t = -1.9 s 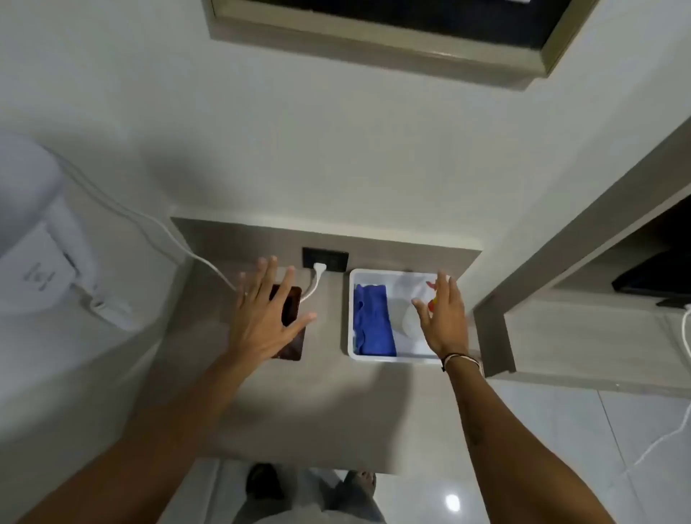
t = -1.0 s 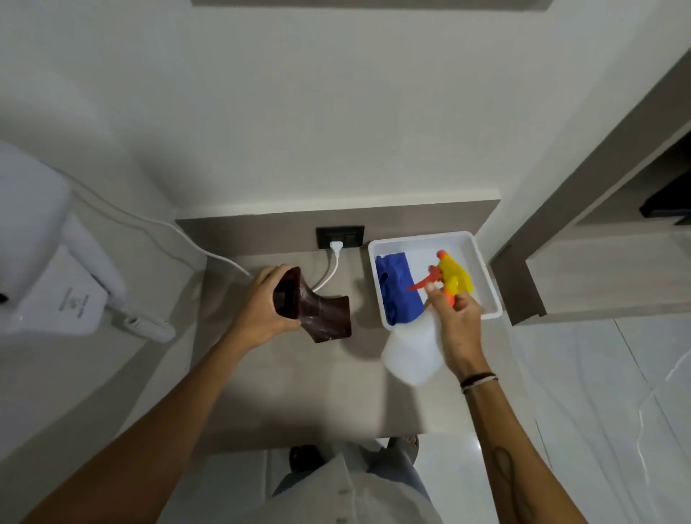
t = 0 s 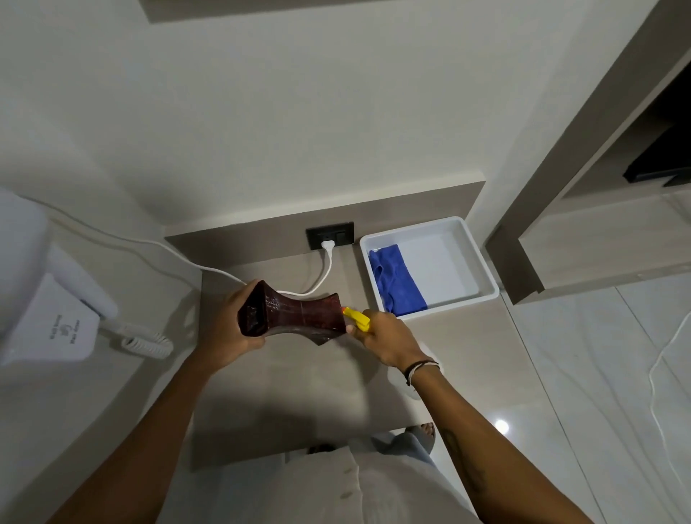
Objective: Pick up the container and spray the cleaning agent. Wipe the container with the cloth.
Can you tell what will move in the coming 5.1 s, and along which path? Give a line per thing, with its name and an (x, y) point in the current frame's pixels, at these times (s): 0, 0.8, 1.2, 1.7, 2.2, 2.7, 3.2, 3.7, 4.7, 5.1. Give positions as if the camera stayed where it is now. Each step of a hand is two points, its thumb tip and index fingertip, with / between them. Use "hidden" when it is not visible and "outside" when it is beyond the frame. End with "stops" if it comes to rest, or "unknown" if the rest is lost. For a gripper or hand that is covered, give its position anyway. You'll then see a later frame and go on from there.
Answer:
dark red vase: (294, 314) (294, 314) (289, 309) (289, 324) (294, 320) (292, 322) (297, 323) (312, 318) (315, 311) (314, 311)
spray bottle with yellow trigger head: (394, 351) (379, 355) (387, 350) (359, 357) (388, 362) (362, 367) (399, 369) (441, 259) stops
left hand: (264, 347)/(260, 286) (273, 302)/(261, 290) (270, 342)/(254, 285) (271, 309)/(260, 303) (273, 322)/(257, 282) (273, 320)/(265, 305) (274, 317)/(266, 301) (310, 338)/(294, 284) (318, 340)/(297, 283) (318, 335)/(297, 282)
right hand: (348, 324)/(360, 325) (329, 333)/(340, 332) (343, 329)/(354, 329) (306, 342)/(315, 331) (338, 342)/(348, 338) (310, 356)/(322, 348) (350, 351)/(364, 345) (424, 240)/(441, 257) (385, 286)/(388, 248) (383, 287)/(381, 258)

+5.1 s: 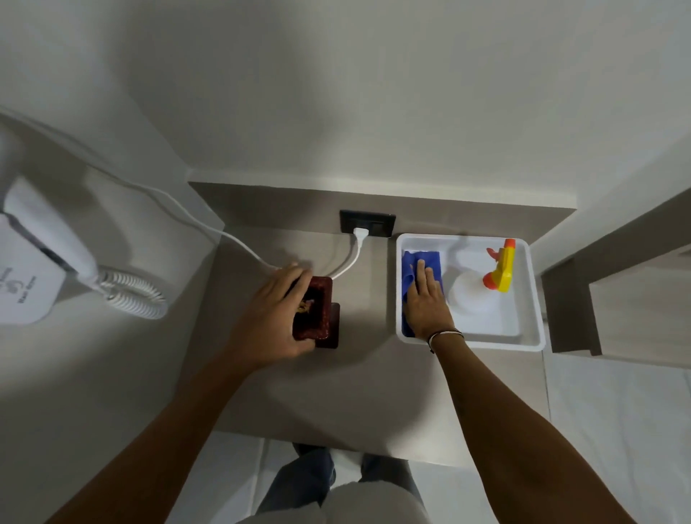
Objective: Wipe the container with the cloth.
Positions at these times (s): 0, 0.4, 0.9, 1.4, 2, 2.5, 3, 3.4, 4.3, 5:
dark red vase: (317, 317) (307, 319) (282, 321) (279, 320) (289, 325) (291, 323) (298, 329) (290, 325) (296, 326) (294, 337)
blue cloth: (418, 285) (413, 289) (325, 330) (320, 323) (347, 354) (306, 319) (274, 315) (297, 320) (356, 370) (349, 331)
left hand: (316, 340)/(309, 274) (285, 343)/(288, 278) (256, 354)/(260, 290) (256, 354)/(261, 288) (265, 322)/(258, 282) (260, 354)/(268, 305) (258, 356)/(263, 297) (258, 358)/(258, 290) (274, 341)/(267, 302) (269, 365)/(272, 301)
right hand: (408, 299)/(415, 265) (429, 301)/(427, 271) (328, 369)/(327, 319) (314, 361)/(322, 309) (356, 360)/(355, 339) (292, 359)/(310, 304) (269, 362)/(281, 305) (291, 360)/(301, 307) (367, 374)/(373, 334) (345, 383)/(369, 328)

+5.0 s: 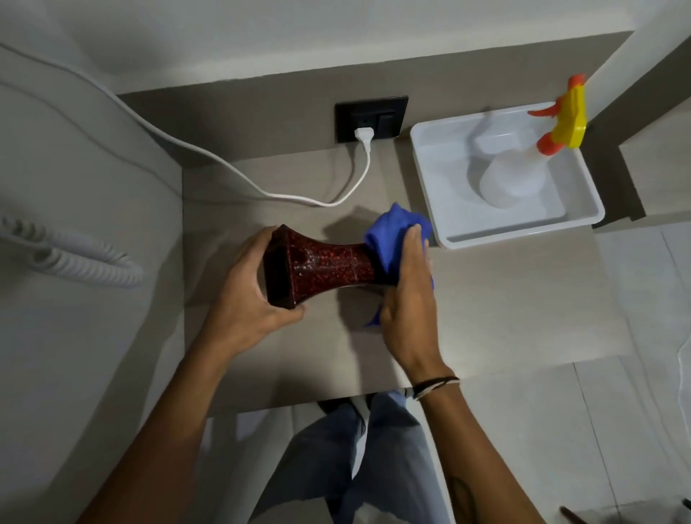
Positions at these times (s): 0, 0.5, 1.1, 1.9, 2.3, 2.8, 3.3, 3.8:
dark red vase: (333, 266) (332, 262) (330, 261) (341, 269) (336, 264) (331, 264) (323, 258) (344, 239)
blue cloth: (393, 246) (386, 253) (339, 258) (417, 294) (410, 252) (393, 254) (365, 249) (426, 260)
left hand: (310, 310)/(291, 226) (314, 305)/(306, 231) (307, 307)/(282, 226) (308, 245)/(274, 204) (320, 320)/(286, 226) (309, 307)/(276, 227) (307, 305)/(283, 228) (346, 279)/(301, 188)
right hand: (403, 309)/(418, 236) (391, 302)/(398, 245) (353, 308)/(345, 241) (433, 299)/(425, 249) (415, 294)/(425, 236) (399, 300)/(391, 243) (350, 285)/(344, 236) (464, 288)/(446, 233)

